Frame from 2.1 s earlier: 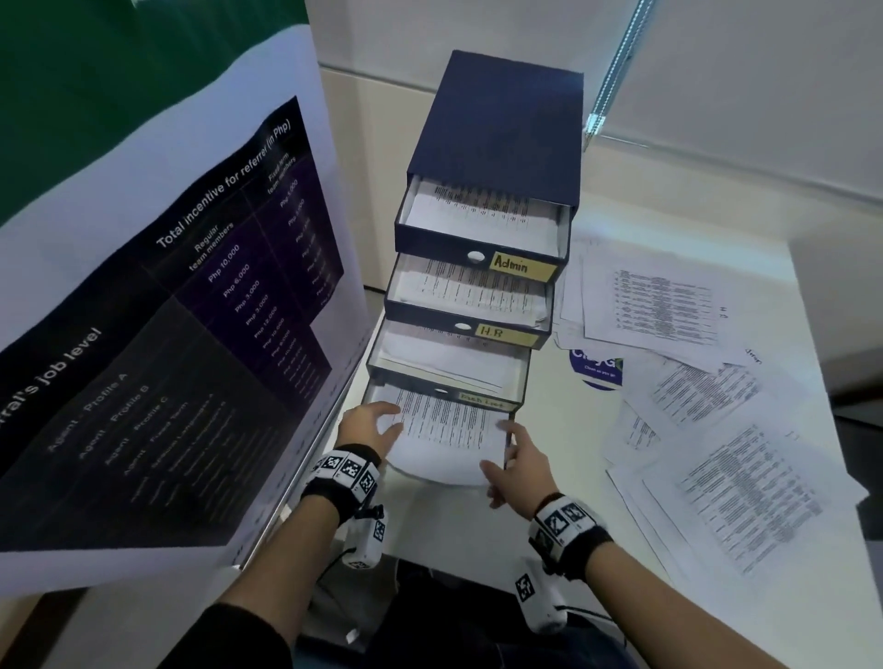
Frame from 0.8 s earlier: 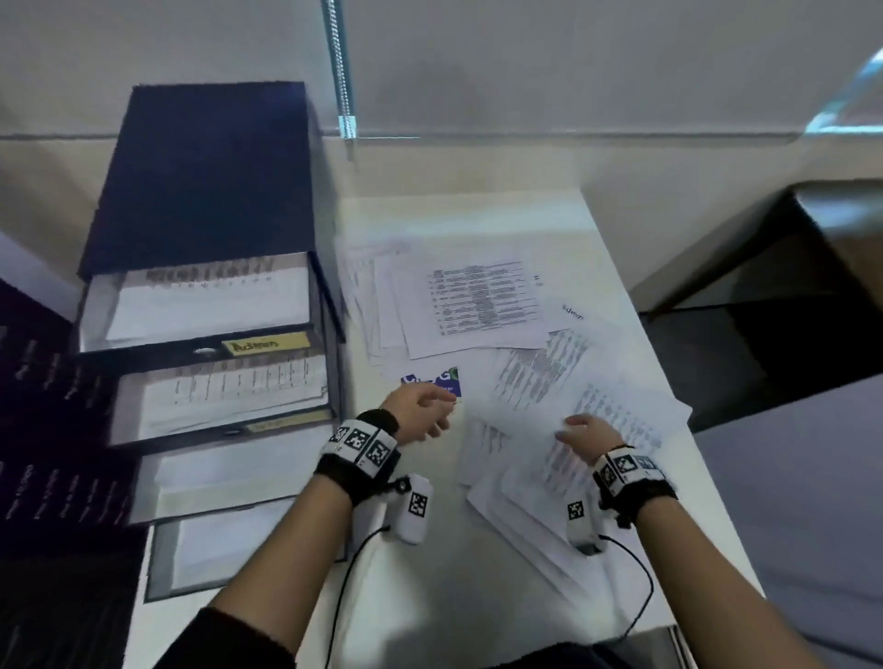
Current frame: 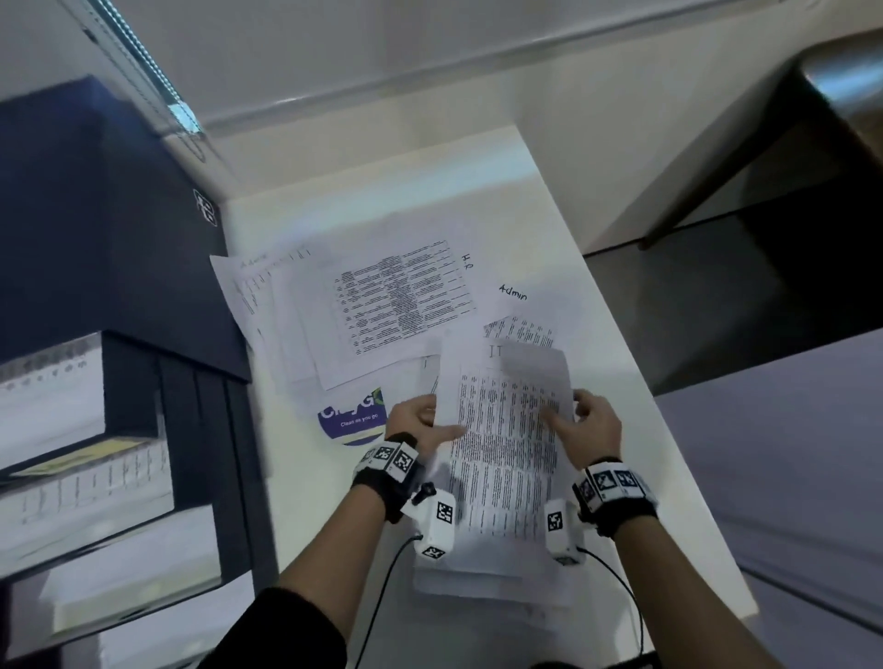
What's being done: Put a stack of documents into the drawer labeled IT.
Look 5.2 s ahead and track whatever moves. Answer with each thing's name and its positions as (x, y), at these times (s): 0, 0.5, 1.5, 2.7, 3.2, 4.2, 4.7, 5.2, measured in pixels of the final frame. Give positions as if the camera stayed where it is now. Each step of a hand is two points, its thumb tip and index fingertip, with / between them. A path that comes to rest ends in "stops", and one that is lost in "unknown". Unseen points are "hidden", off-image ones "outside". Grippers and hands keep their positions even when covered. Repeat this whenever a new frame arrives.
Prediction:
stack of printed IT documents: (502, 458) (476, 441) (435, 507) (358, 382) (390, 358) (319, 420) (143, 662) outside
left hand: (467, 434)/(448, 409) (371, 383)/(362, 418) (368, 496)/(377, 481) (298, 385)/(294, 360) (322, 377)/(313, 347) (186, 414)/(188, 374) outside outside
right hand: (541, 408)/(558, 402) (534, 399)/(547, 405) (530, 394)/(552, 359) (428, 368)/(426, 364) (458, 371)/(463, 365) (346, 409)/(379, 416) outside/(139, 641) outside

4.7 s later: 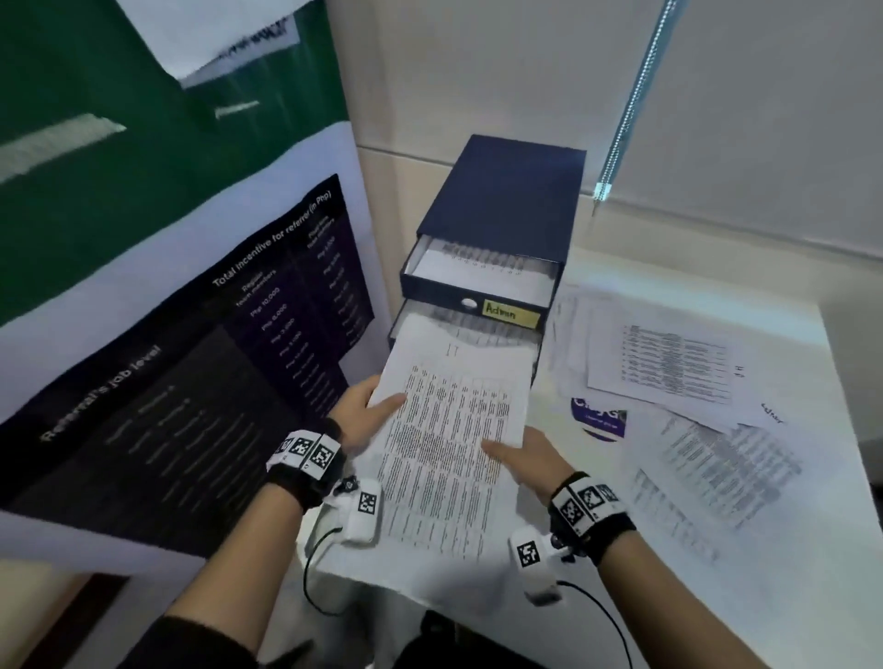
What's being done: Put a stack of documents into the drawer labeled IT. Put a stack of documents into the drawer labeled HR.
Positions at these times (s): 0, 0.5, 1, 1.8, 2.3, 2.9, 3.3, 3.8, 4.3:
stack of printed IT documents: (444, 448) (383, 553) (398, 503) (440, 466) (440, 460) (454, 464) (407, 457) stops
stack of printed Admin documents: (731, 469) (731, 469) (731, 469) (731, 469) (731, 469) (731, 469) (731, 469) (742, 461) (749, 477)
left hand: (404, 395)/(407, 382) (347, 518)/(320, 501) (321, 484)/(331, 462) (384, 441)/(389, 431) (400, 453)/(400, 435) (423, 440)/(427, 441) (620, 419)/(623, 406) (690, 445)/(671, 442) (696, 454)/(697, 446)
right hand: (481, 441)/(483, 427) (414, 584)/(423, 575) (428, 549)/(422, 541) (465, 503)/(477, 451) (441, 471)/(452, 458) (490, 461)/(481, 458) (740, 506)/(755, 507) (751, 476)/(774, 484) (782, 484)/(790, 514)

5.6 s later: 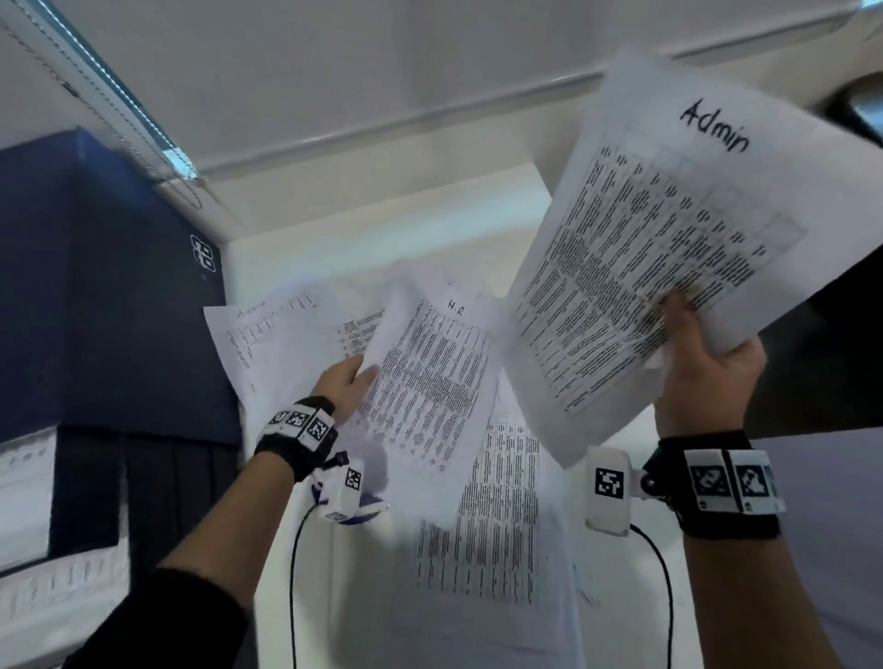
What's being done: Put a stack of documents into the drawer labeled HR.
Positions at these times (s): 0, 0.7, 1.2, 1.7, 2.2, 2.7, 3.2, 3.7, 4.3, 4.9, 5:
stack of printed HR documents: (428, 386) hidden hidden hidden hidden (410, 472) (423, 508) (318, 450) (132, 666) outside outside
stack of printed Admin documents: (655, 262) (475, 544) (475, 553) (485, 548) (496, 530) (485, 533) (535, 554) (463, 583) stops
left hand: (381, 368)/(375, 364) (370, 534)/(372, 538) (409, 573)/(396, 542) (363, 514)/(374, 515) (412, 503)/(418, 503) (395, 528)/(395, 531) (377, 507)/(365, 498) (121, 515)/(156, 491) outside outside outside
right hand: (672, 297)/(692, 287) (521, 531)/(545, 531) (507, 536)/(529, 529) (521, 522)/(538, 519) (535, 519)/(553, 515) (531, 515)/(554, 516) (576, 535)/(595, 542) (389, 537)/(447, 424) outside outside outside

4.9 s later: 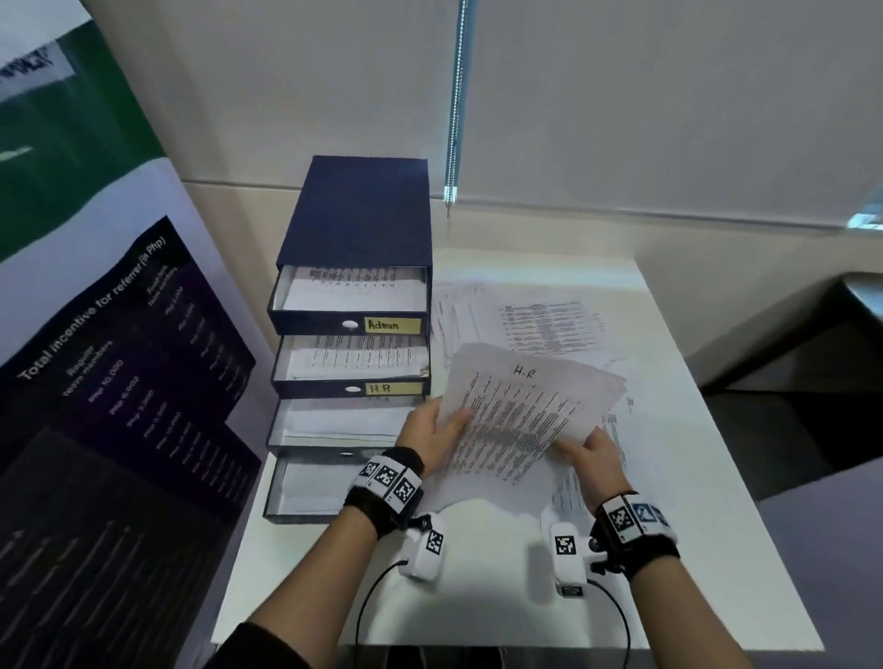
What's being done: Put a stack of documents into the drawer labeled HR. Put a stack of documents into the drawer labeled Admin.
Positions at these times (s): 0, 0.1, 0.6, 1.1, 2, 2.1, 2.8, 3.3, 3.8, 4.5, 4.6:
stack of printed HR documents: (517, 428) (502, 415) (384, 471) (381, 437) (343, 372) (338, 369) (368, 362) stops
stack of printed Admin documents: (607, 448) (607, 448) (607, 448) (607, 448) (607, 448) (607, 448) (607, 448) (607, 448) (612, 436) (617, 391) (617, 394)
left hand: (471, 410)/(474, 406) (453, 394)/(461, 396) (334, 454)/(279, 430) (330, 457)/(318, 434) (280, 379)/(271, 349) (273, 374)/(262, 349) (332, 358)/(320, 356) (516, 404)/(514, 409) (565, 429)/(557, 418) (574, 421)/(542, 393) (567, 419)/(537, 393)
right hand: (551, 444)/(551, 431) (545, 435)/(545, 420) (463, 463)/(454, 446) (461, 453)/(456, 428) (396, 393)/(385, 395) (388, 388)/(376, 388) (404, 355)/(400, 354) (618, 432)/(640, 418) (619, 435)/(635, 430) (657, 396)/(660, 406) (656, 400)/(660, 408)

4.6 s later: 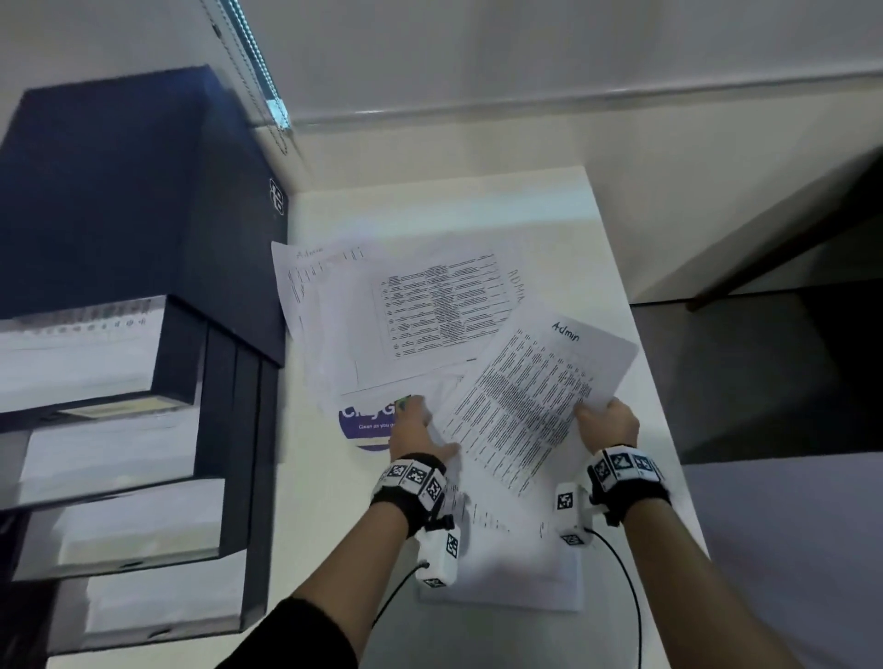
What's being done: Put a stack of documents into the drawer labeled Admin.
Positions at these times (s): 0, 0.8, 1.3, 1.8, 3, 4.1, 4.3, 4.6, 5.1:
stack of printed Admin documents: (524, 407) (537, 493) (520, 521) (556, 544) (519, 531) (485, 393) (465, 398) (468, 400) (328, 469)
left hand: (457, 448)/(424, 409) (418, 499)/(411, 497) (477, 496)/(462, 485) (529, 524)/(519, 502) (473, 491)/(454, 477) (394, 368)/(389, 343) (420, 412)/(402, 376) (395, 413)/(400, 391) (224, 507)/(232, 457)
right hand: (582, 403)/(590, 408) (626, 478)/(621, 470) (564, 506)/(591, 473) (596, 504)/(601, 500) (578, 504)/(572, 466) (570, 386)/(569, 356) (534, 411)/(536, 393) (532, 413)/(537, 398) (402, 450)/(405, 405)

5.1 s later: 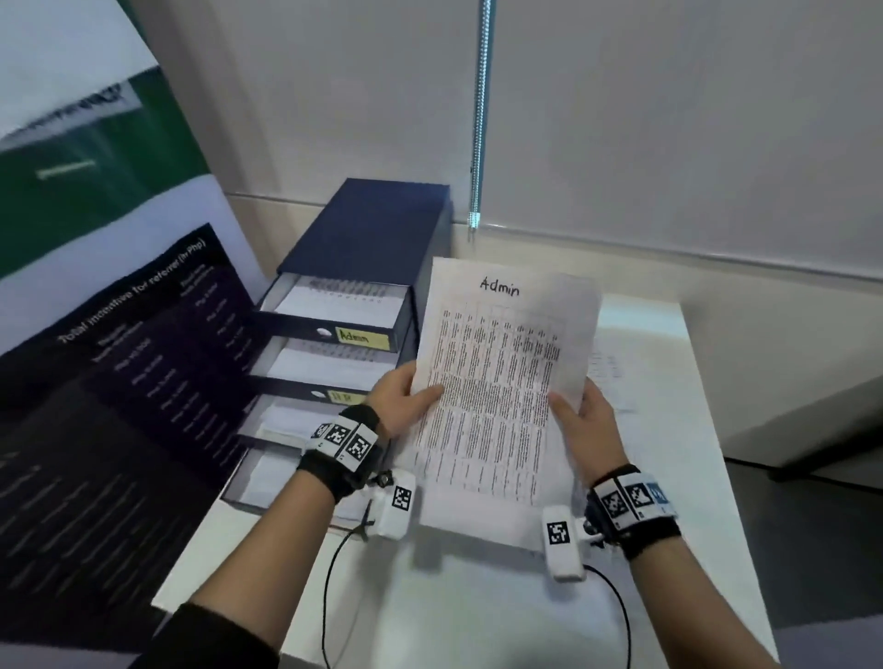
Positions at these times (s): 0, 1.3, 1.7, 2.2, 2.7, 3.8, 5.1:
stack of printed Admin documents: (494, 400) (324, 307) (338, 295) (347, 308) stops
printed sheets with red heading: (543, 507) (543, 507) (543, 507) (543, 507) (543, 507) (614, 521) (616, 545)
left hand: (448, 384)/(442, 371) (271, 301)/(278, 306) (298, 276)/(292, 284) (318, 296)/(301, 303) (440, 333)/(443, 338) (542, 455)/(531, 440) (525, 467)/(517, 456)
right hand: (552, 392)/(556, 372) (362, 316)/(359, 312) (360, 310)/(366, 317) (357, 306)/(359, 317) (538, 404)/(537, 407) (649, 512)/(658, 517) (665, 526)/(675, 529)

